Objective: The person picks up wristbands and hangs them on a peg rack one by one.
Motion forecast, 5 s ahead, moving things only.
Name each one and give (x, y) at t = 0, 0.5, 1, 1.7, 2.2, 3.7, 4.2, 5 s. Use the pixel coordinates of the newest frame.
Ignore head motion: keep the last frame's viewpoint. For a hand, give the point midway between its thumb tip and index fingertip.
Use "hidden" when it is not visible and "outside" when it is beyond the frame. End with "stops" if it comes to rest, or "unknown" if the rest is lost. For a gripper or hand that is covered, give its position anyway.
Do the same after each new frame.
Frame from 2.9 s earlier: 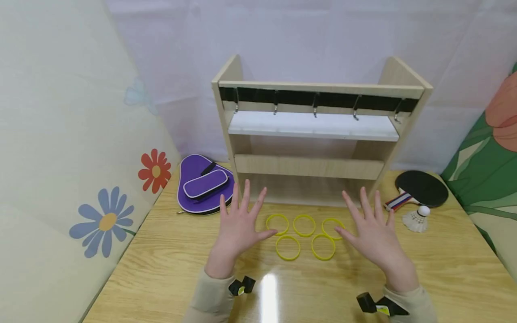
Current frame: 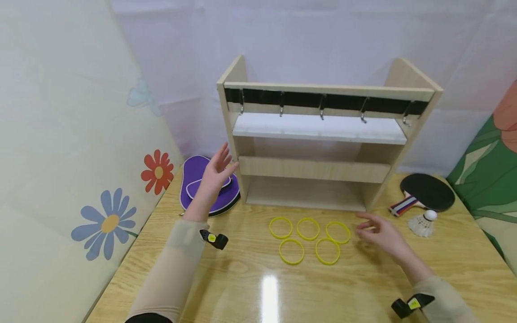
yellow wristband: (338, 233) (338, 233) (338, 233) (338, 234) (341, 234) (322, 181) (290, 157) (250, 122)
right hand: (338, 222) (334, 226) (329, 229) (329, 230) (331, 227) (317, 179) (285, 155) (244, 134)

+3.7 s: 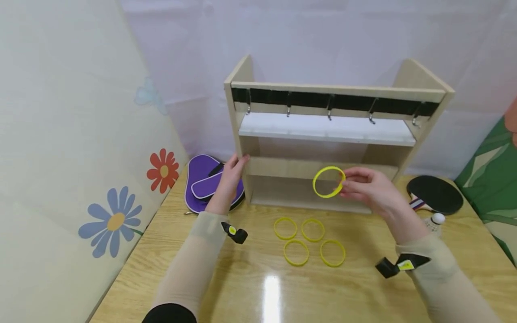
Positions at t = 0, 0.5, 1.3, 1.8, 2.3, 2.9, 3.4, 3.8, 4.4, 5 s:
yellow wristband: (329, 182) (296, 158) (256, 122) (253, 124) (252, 126) stops
right hand: (323, 180) (292, 155) (251, 134) (249, 133) (246, 136) (248, 143) (266, 167) (285, 182) (311, 199) (324, 220)

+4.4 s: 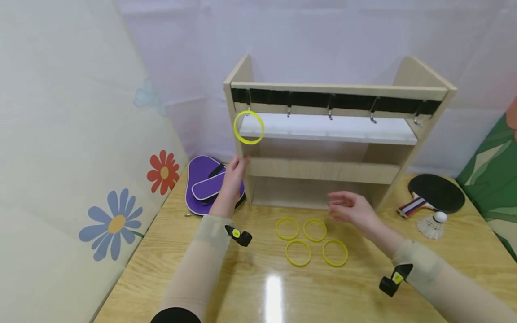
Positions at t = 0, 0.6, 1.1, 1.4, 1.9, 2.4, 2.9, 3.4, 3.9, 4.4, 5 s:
yellow wristband: (335, 253) (335, 253) (335, 253) (335, 253) (335, 253) (336, 252) (341, 248) (341, 239) (338, 229) (327, 215) (324, 190)
right hand: (312, 199) (325, 220) (325, 232) (324, 235) (322, 240) (322, 240) (328, 236) (328, 229) (328, 221) (319, 207) (319, 185)

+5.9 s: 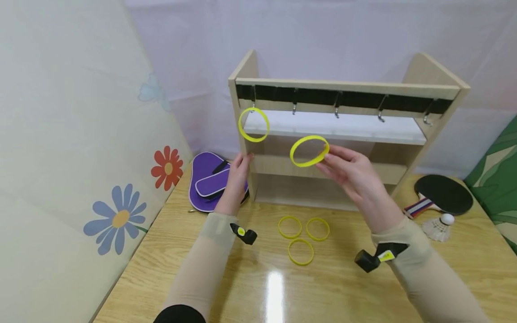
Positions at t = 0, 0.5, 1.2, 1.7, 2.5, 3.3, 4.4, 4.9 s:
yellow wristband: (309, 151) (302, 128) (298, 122) (295, 126) stops
right hand: (306, 152) (298, 134) (291, 132) (287, 138) (286, 143) (299, 175) (313, 215) (311, 220)

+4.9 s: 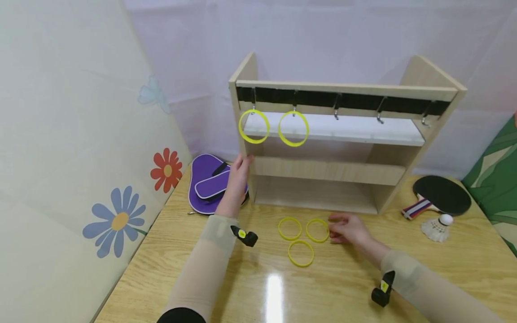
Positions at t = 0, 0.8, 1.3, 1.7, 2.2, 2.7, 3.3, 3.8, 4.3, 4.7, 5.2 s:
yellow wristband: (318, 231) (319, 232) (322, 230) (326, 217) (331, 201) (334, 185) (333, 157) (336, 133) (338, 125) (337, 127) (334, 129)
right hand: (311, 222) (310, 225) (315, 222) (319, 213) (324, 200) (329, 185) (325, 161) (325, 140) (328, 135) (326, 138) (324, 142)

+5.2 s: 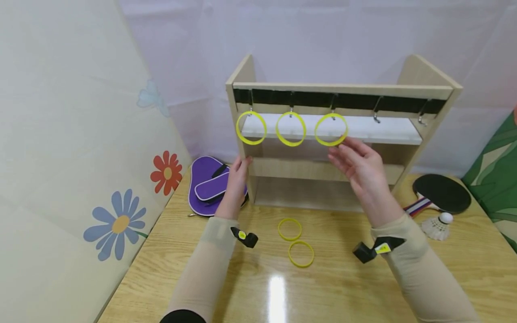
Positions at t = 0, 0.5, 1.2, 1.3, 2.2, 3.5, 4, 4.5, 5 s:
yellow wristband: (301, 254) (301, 254) (301, 254) (301, 254) (301, 254) (301, 254) (302, 254) (306, 258) (312, 246)
right hand: (321, 142) (317, 159) (302, 203) (302, 208) (296, 234) (290, 244) (291, 245) (293, 245) (301, 235)

